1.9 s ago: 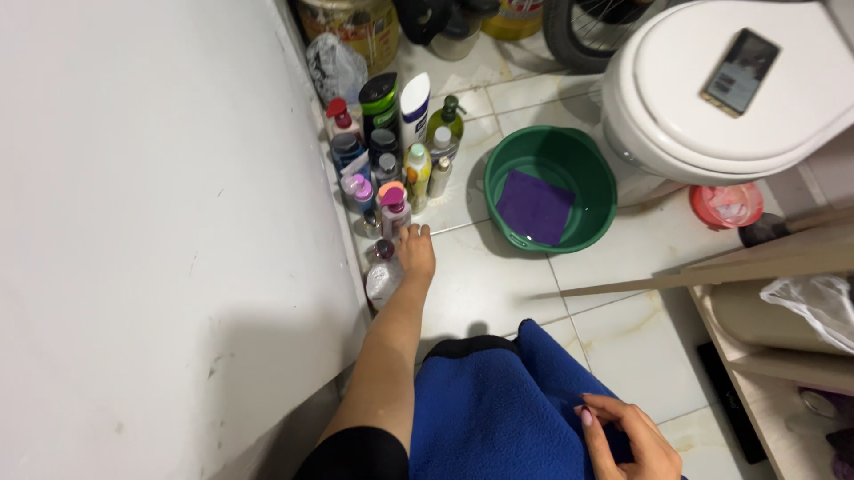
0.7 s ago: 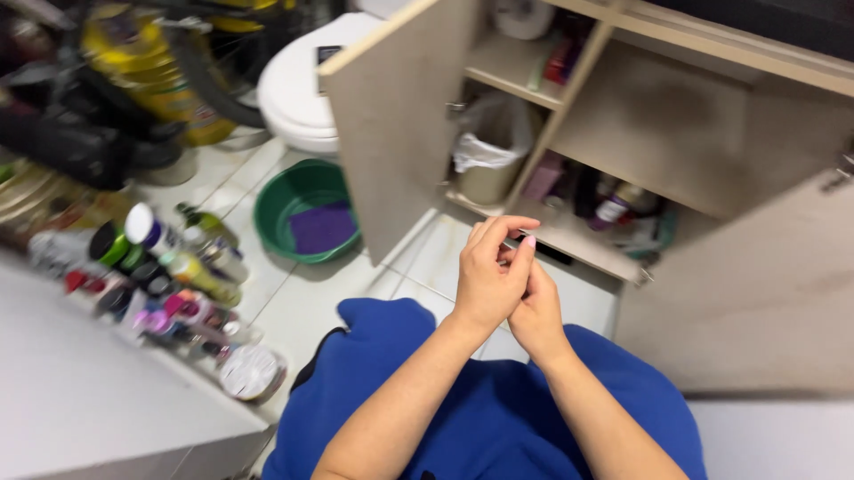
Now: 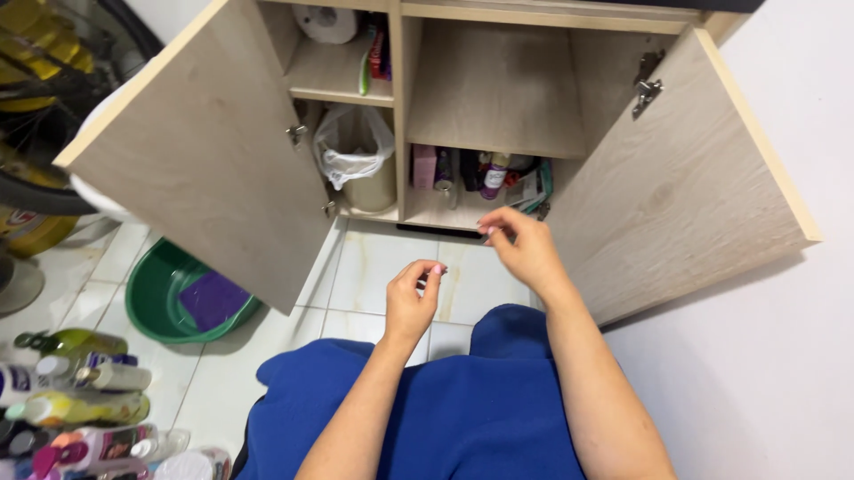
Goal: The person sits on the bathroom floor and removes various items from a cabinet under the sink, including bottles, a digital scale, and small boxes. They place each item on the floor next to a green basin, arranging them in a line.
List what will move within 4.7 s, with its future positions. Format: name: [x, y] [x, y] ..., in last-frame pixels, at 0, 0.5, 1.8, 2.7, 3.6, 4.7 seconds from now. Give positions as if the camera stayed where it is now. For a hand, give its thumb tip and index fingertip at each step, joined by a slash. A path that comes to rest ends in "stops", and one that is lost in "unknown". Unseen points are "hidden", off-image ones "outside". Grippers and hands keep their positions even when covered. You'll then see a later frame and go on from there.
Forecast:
purple bottle with gold cap: [494, 176] [494, 176] [490, 183] [433, 235] [373, 274] [134, 362]
left hand: [437, 266]/[441, 268] [446, 269]/[447, 270] [419, 293]/[424, 291] [410, 278]/[392, 251] [391, 265]/[354, 249] [153, 361]/[101, 361]
right hand: [493, 229]/[484, 220] [512, 224]/[509, 221] [486, 167]/[506, 165] [437, 232]/[428, 213] [354, 279]/[374, 249] [194, 420]/[181, 402]

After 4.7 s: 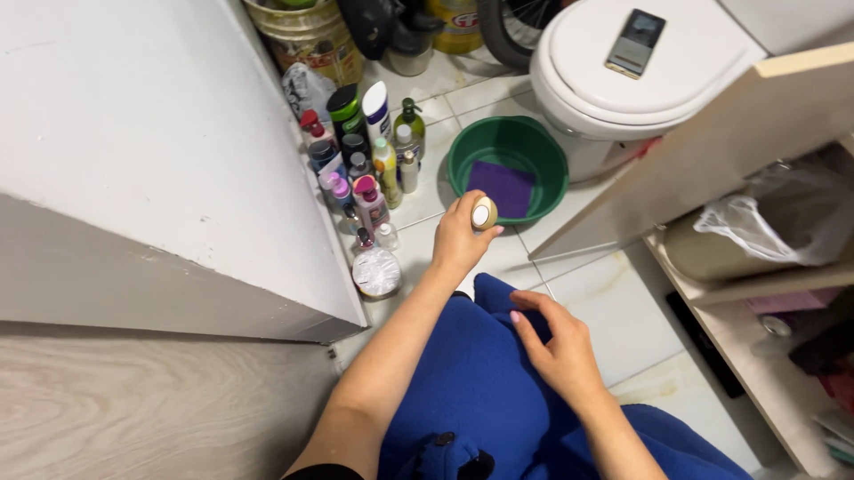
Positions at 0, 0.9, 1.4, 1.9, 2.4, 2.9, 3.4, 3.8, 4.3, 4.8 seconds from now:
purple bottle with gold cap: [482, 215] [413, 192] [411, 199] [408, 205] [405, 211] stops
left hand: [500, 232]/[482, 199] [415, 205]/[413, 184] [413, 194]/[412, 185] [426, 191]/[427, 183] [549, 220]/[551, 192] [796, 315]/[807, 292] [821, 400]/[820, 392] [800, 423]/[812, 415] [769, 381]/[739, 399] [728, 363]/[698, 370]
right hand: [515, 316]/[518, 294] [513, 289]/[514, 279] [515, 293]/[516, 283] [521, 296]/[520, 287] [534, 315]/[533, 305] [689, 342]/[717, 312] [774, 404]/[792, 389] [774, 419]/[801, 396] [750, 379]/[754, 369] [763, 301]/[809, 295]

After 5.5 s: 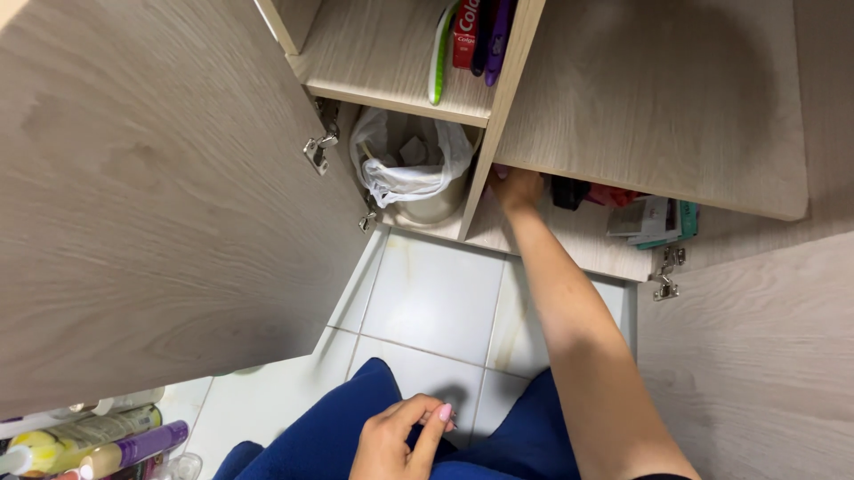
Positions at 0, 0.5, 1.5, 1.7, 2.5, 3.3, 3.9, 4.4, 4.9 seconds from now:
pink carton box: [500, 173] [500, 222] [467, 376] [457, 391] outside outside [142, 414] [166, 350] [173, 339]
left hand: [446, 409]/[445, 413] [443, 424]/[444, 424] [384, 365]/[425, 335] [388, 381]/[439, 359] outside outside [147, 443]/[92, 433] [153, 378]/[128, 366] [151, 356]/[134, 352]
right hand: [485, 168]/[510, 156] [496, 220]/[521, 196] [501, 436]/[489, 356] [490, 424]/[487, 351] outside/[304, 453] outside outside outside outside

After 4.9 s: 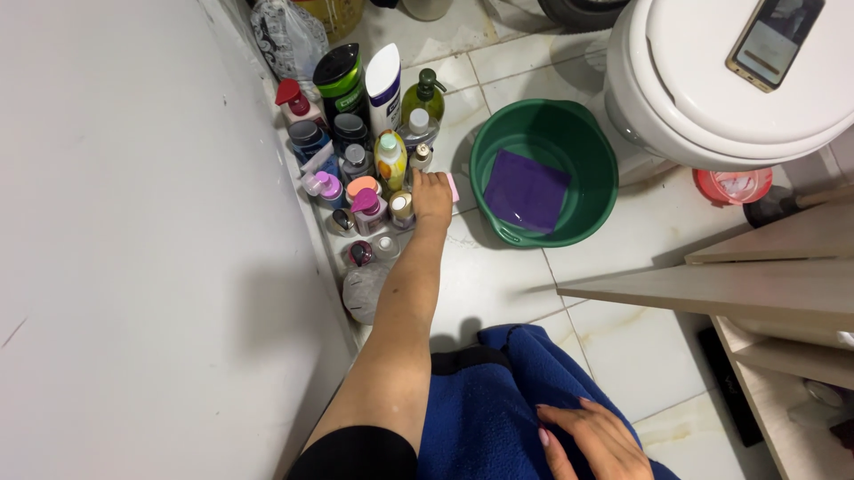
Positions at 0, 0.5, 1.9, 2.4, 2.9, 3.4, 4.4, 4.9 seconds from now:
pink carton box: [450, 188] hidden [426, 204] stops
left hand: [442, 188]/[435, 172] [443, 181]/[433, 164] [587, 308]/[580, 294] outside outside outside outside outside
right hand: [544, 423]/[550, 411] [547, 424]/[551, 413] [602, 471]/[594, 449] outside outside outside outside [774, 411]/[799, 397]

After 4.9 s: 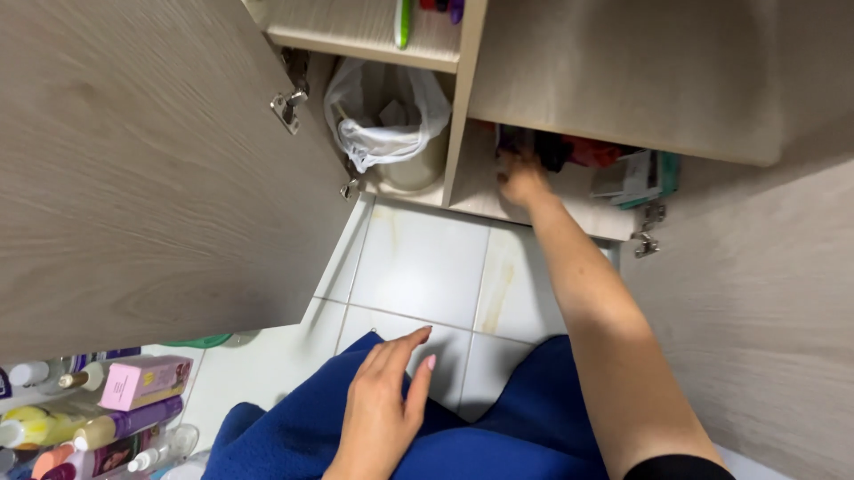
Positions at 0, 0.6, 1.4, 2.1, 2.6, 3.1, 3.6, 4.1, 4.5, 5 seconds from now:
purple air freshener spray can: [514, 141] [513, 142] [514, 177] [440, 329] outside outside [40, 462] [128, 431] [158, 422] [158, 420]
left hand: [428, 361]/[423, 333] [419, 366]/[416, 340] [381, 358]/[379, 339] [343, 341]/[330, 300] outside/[19, 470] outside [67, 471]/outside [132, 436]/[80, 440] [156, 442]/[115, 428] [155, 446]/[112, 428]
right hand: [498, 178]/[499, 151] [491, 168]/[490, 151] [519, 211]/[519, 199] [480, 431]/[470, 408] outside outside outside outside outside outside

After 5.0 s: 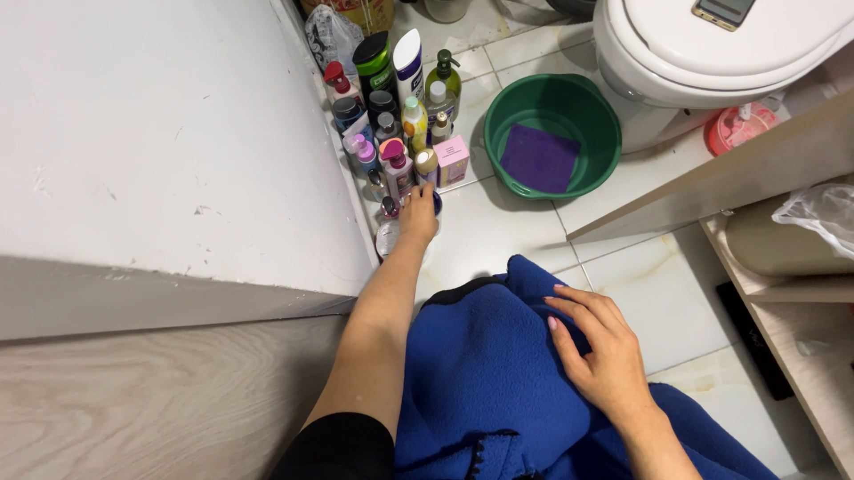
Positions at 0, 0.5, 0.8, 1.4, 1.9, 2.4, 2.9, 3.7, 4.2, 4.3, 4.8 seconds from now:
purple air freshener spray can: [435, 207] [421, 218] [421, 218] [421, 218] [421, 218] [421, 218] [421, 218] hidden hidden hidden hidden
left hand: [430, 219]/[431, 185] [520, 220]/[519, 191] [613, 266]/[623, 248] [853, 448]/outside outside outside outside [782, 475]/[803, 455] [750, 455]/[767, 439] [744, 452]/[762, 436] [726, 449]/[743, 436]
right hand: [553, 322]/[551, 300] [560, 332]/[559, 311] [605, 336]/[608, 320] [847, 461]/outside outside outside outside outside outside outside outside

